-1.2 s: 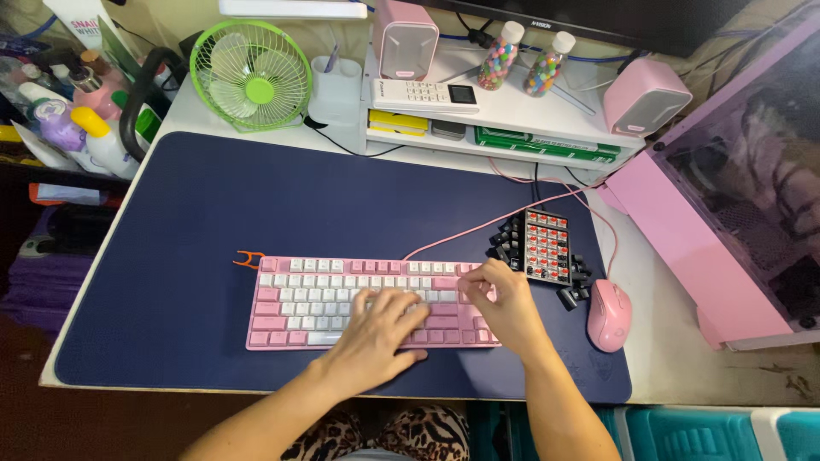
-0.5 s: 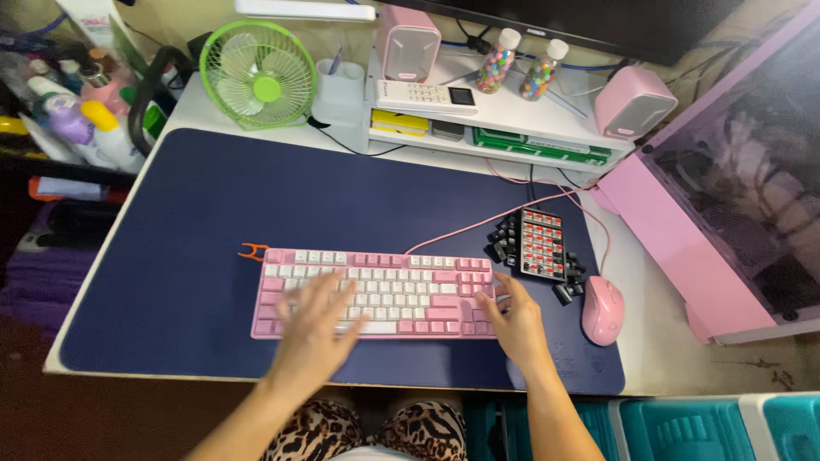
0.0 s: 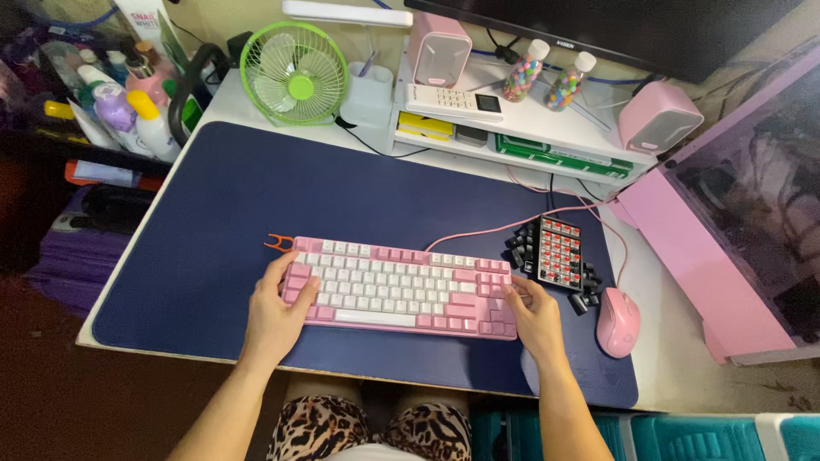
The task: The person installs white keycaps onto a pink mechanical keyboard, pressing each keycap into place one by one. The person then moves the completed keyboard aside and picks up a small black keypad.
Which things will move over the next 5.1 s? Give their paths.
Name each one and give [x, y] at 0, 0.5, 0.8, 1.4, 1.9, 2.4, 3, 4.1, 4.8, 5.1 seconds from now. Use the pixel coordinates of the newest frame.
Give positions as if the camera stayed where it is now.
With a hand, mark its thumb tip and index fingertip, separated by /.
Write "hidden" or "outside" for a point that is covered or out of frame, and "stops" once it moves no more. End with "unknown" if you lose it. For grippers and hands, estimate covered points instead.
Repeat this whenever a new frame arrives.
pink and white mechanical keyboard: [402, 288] [409, 227] [416, 197] [421, 193] [411, 194] [404, 195] stops
small black keypad with red switches: [559, 252] [559, 252] [559, 252] [559, 252] [559, 252] [559, 252] [555, 247] [549, 272] [550, 293] [550, 297]
left hand: [316, 281]/[297, 255] [329, 211]/[314, 191] [344, 175]/[329, 159] [354, 167]/[340, 156] [342, 163]/[329, 152] [410, 188]/[396, 155] [518, 260]/[524, 243] [523, 272]/[519, 238] [527, 307]/[525, 268] [515, 309]/[524, 278]
right hand: [506, 288]/[510, 278] [511, 233]/[514, 221] [507, 200]/[516, 196] [500, 194]/[509, 200] [496, 206]/[504, 204] [514, 210]/[522, 205] [531, 246]/[575, 228] [528, 254]/[565, 241] [530, 275]/[568, 257] [530, 277]/[566, 261]

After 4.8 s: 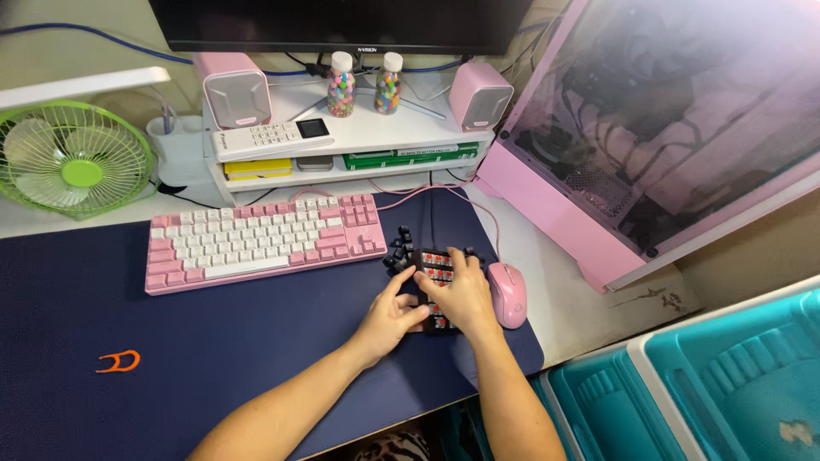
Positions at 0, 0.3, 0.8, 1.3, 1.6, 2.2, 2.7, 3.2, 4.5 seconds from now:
small black keypad with red switches: [439, 291] [444, 293] [447, 295] [456, 292] [453, 286] stops
pink computer mouse: [507, 295] [507, 295] [507, 295] [510, 286] [511, 281] [519, 278] stops
left hand: [425, 310]/[416, 270] [417, 314]/[420, 278] [415, 292]/[421, 272] [451, 328]/[438, 260] [464, 342]/[465, 254] [445, 338]/[454, 246] [442, 336]/[449, 249] [442, 338]/[450, 251] [436, 335]/[447, 256]
right hand: [418, 278]/[451, 246] [420, 279]/[452, 249] [425, 288]/[458, 252] [482, 265]/[494, 248] [493, 279]/[503, 255] [478, 289]/[476, 278] [478, 298]/[484, 283] [483, 307]/[478, 276] [473, 297]/[478, 273]

